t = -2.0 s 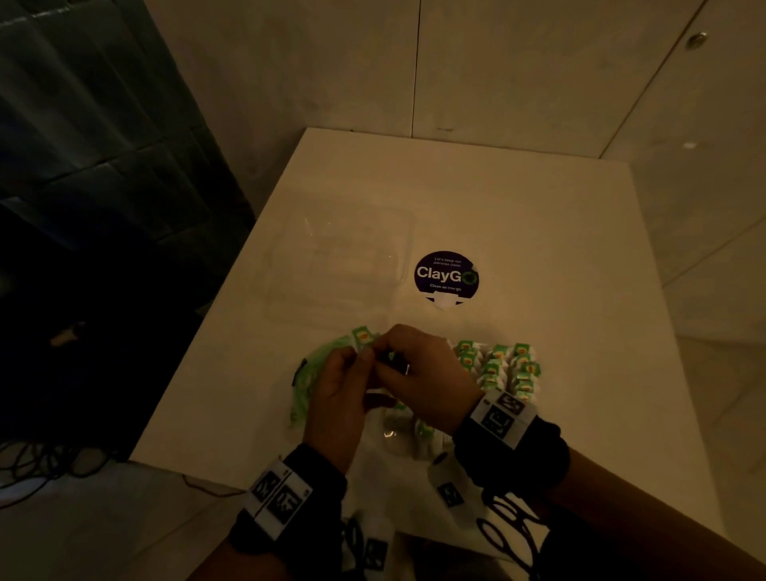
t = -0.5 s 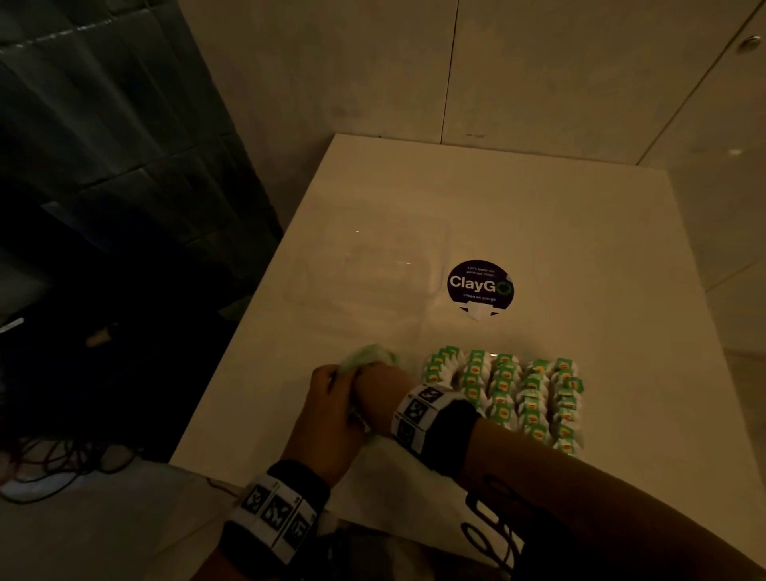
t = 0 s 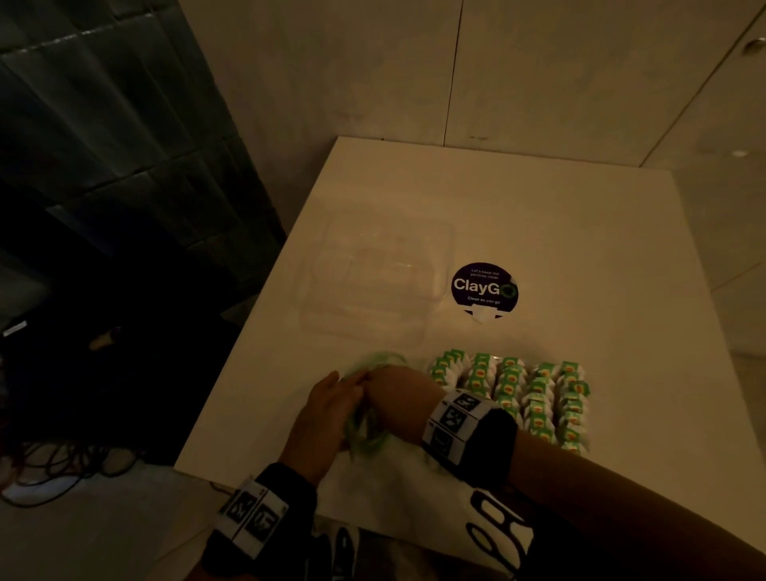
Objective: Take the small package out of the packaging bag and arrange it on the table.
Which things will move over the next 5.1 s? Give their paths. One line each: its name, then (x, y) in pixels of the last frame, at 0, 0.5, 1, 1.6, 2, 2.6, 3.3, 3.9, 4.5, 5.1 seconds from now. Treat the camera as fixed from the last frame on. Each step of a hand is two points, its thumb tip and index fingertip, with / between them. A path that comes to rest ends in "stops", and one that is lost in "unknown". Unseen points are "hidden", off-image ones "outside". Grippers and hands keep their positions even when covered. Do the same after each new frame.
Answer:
green translucent plastic bag: (369, 413) (388, 406) (399, 397) stops
small bunch of green-tagged tea bags: hidden (394, 347) (434, 373) (458, 416) (468, 416) (511, 437) (375, 438) (402, 440) (559, 411) hidden
green-tagged tea bag: hidden hidden (472, 377) (612, 443) (575, 461) hidden hidden hidden hidden hidden
green-tagged tea bag: hidden hidden hidden hidden hidden (539, 443) (451, 448) hidden hidden hidden
left hand: (357, 382)/(361, 363) (374, 369)/(364, 339) (439, 380)/(458, 373) (463, 421)/(479, 413) (470, 420)/(486, 407) (523, 450)/(537, 452) (376, 438)/(408, 445) (417, 450)/(429, 443) (473, 454)/(479, 448) (487, 493)/(481, 477)
right hand: (371, 402)/(365, 394) (405, 353)/(408, 353) (460, 381)/(456, 357) (622, 428)/(612, 431) (575, 465)/(560, 456) (557, 462)/(546, 433) (450, 454)/(471, 466) (454, 423)/(451, 414) (556, 424)/(560, 416) (563, 475)/(562, 481)

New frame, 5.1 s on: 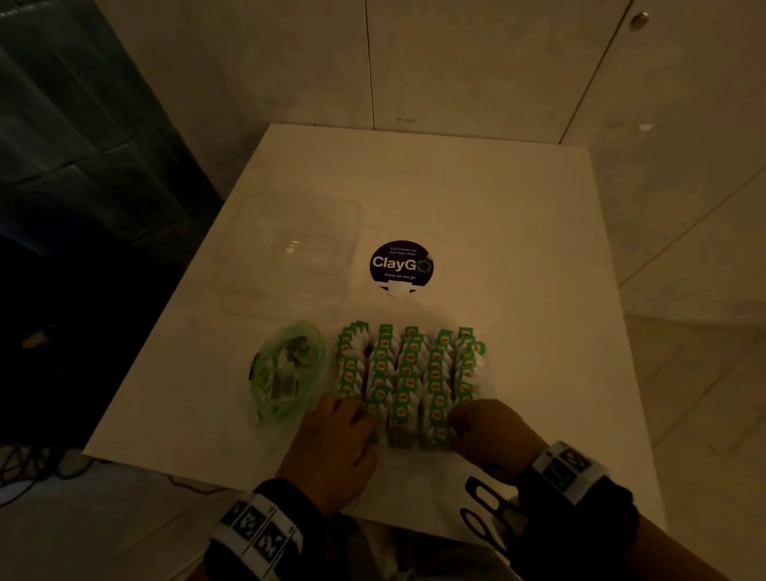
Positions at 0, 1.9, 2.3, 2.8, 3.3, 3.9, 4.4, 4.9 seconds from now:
green translucent plastic bag: (287, 371) (269, 339) (272, 352) (264, 365) (280, 359) stops
bunch of white tea bags: hidden hidden hidden (274, 344) (306, 335) (343, 363) (345, 400) (320, 402)
green-tagged tea bag: hidden hidden hidden hidden hidden (399, 377) (463, 386) (438, 408)
left hand: (371, 452)/(374, 439) (261, 384)/(263, 346) (266, 391)/(268, 350) (261, 393)/(256, 344) (312, 361)/(274, 301) (345, 366)/(351, 359) (348, 400)/(358, 388) (323, 399)/(330, 388)
right hand: (449, 432)/(452, 438) (270, 373)/(275, 364) (276, 391)/(280, 385) (282, 346)/(262, 331) (312, 343)/(304, 332) (408, 385)/(408, 380) (475, 392)/(481, 392) (458, 402)/(448, 403)

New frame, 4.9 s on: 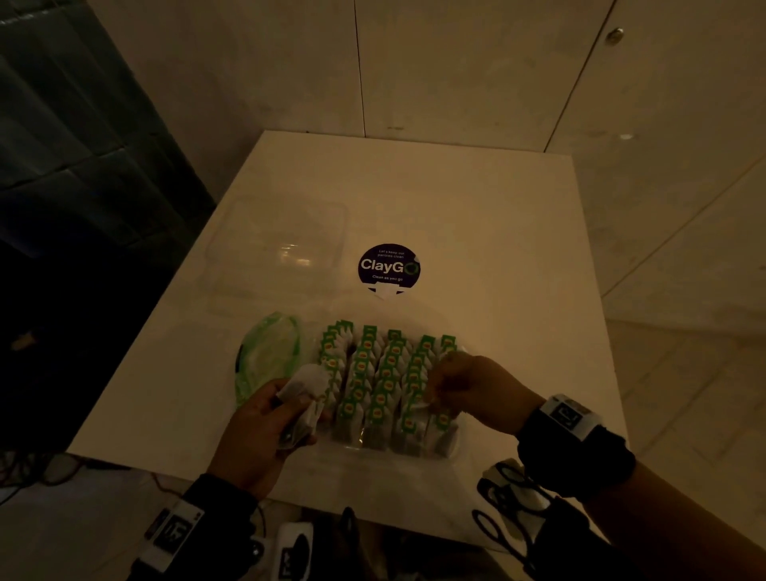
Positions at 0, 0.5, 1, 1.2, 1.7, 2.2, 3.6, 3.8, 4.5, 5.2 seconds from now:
bunch of white tea bags: (303, 398) (291, 411) (285, 412) (285, 413) (283, 414) (298, 407) (313, 376) (279, 359) (233, 344) (238, 353)
green-tagged tea bag: (419, 404) (373, 404) (357, 427) (358, 424) (366, 430) (372, 423) hidden hidden hidden hidden
green-tagged tea bag: hidden hidden hidden hidden hidden hidden hidden (328, 376) (323, 414) (321, 418)
left hand: (306, 394)/(313, 384) (293, 406)/(302, 395) (289, 408)/(299, 399) (288, 410)/(297, 402) (287, 413)/(294, 405) (300, 404)/(310, 401) (314, 365)/(325, 366) (274, 348)/(285, 351) (229, 340)/(241, 340) (234, 342)/(247, 345)
right hand: (438, 398)/(428, 399) (382, 408)/(386, 407) (370, 430)/(364, 427) (374, 421)/(367, 421) (367, 419)/(369, 409) (365, 396)/(373, 395) (336, 372)/(321, 362) (340, 374)/(339, 372) (327, 405)/(328, 409) (326, 411)/(329, 418)

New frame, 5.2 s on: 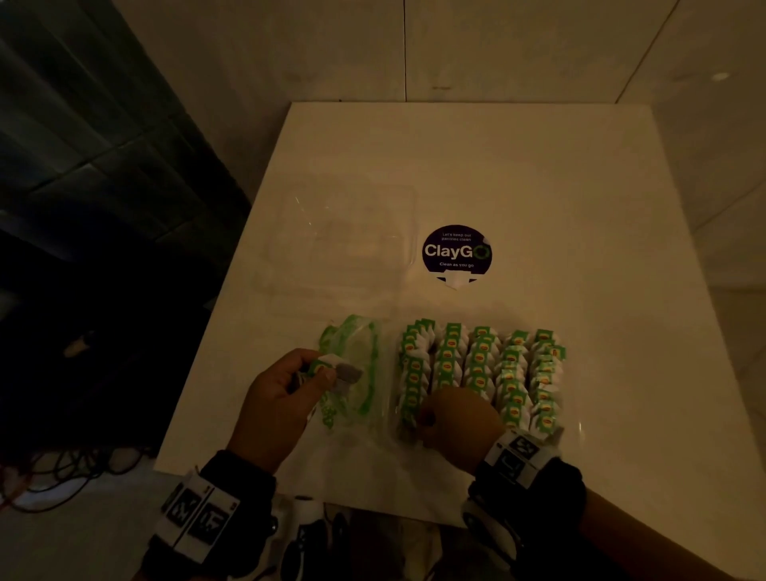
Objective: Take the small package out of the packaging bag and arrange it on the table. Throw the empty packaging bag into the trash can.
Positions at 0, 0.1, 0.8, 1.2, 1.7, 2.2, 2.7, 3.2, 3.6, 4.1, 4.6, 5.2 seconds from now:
green translucent plastic bag: (353, 368) (353, 368) (353, 368) (353, 368) (353, 368) (353, 368) (353, 368) (353, 368) (353, 368) (353, 368) (353, 368) (410, 356)
bunch of white tea bags: (335, 373) (336, 374) (352, 380) (437, 383) (445, 384) (453, 386) (469, 387) (532, 426) (553, 416) hidden hidden hidden
green-tagged tea bag: hidden hidden hidden hidden (560, 425) (545, 427) (544, 430) hidden hidden hidden hidden hidden
left hand: (331, 362)/(342, 361) (338, 364)/(344, 362) (347, 377)/(362, 379) (444, 381)/(449, 390) (441, 387)/(448, 368) (454, 387)/(455, 374) (469, 396)/(461, 376) (541, 426)/(520, 422) (516, 434)/(507, 420) (332, 385)/(354, 388) (351, 377)/(304, 353) (381, 363)/(389, 344)
right hand: (419, 419)/(420, 424) (419, 419)/(424, 421) (420, 407)/(412, 391) (446, 398)/(445, 374) (574, 417)/(555, 413) (553, 421)/(537, 412) (554, 425)/(542, 416) (540, 405)/(540, 416) (568, 409)/(554, 402) (546, 432)/(520, 415) (547, 417)/(534, 406) (500, 405)/(490, 316)

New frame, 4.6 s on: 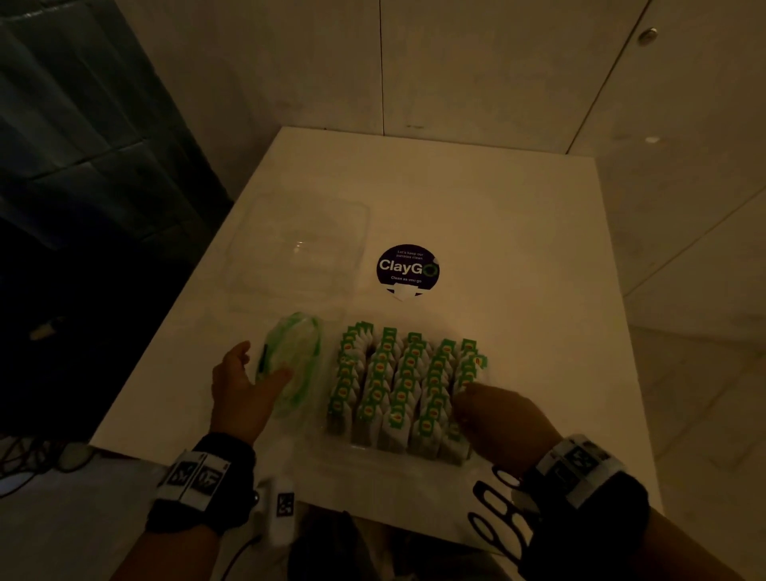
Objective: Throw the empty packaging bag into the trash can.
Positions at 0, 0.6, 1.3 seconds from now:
green translucent plastic bag: (291, 362) (322, 337) (341, 364)
left hand: (286, 366)/(247, 342) (298, 344)/(306, 327) (353, 429)/(351, 324)
right hand: (457, 416)/(451, 407) (391, 385)/(396, 310) (326, 338)/(326, 345)

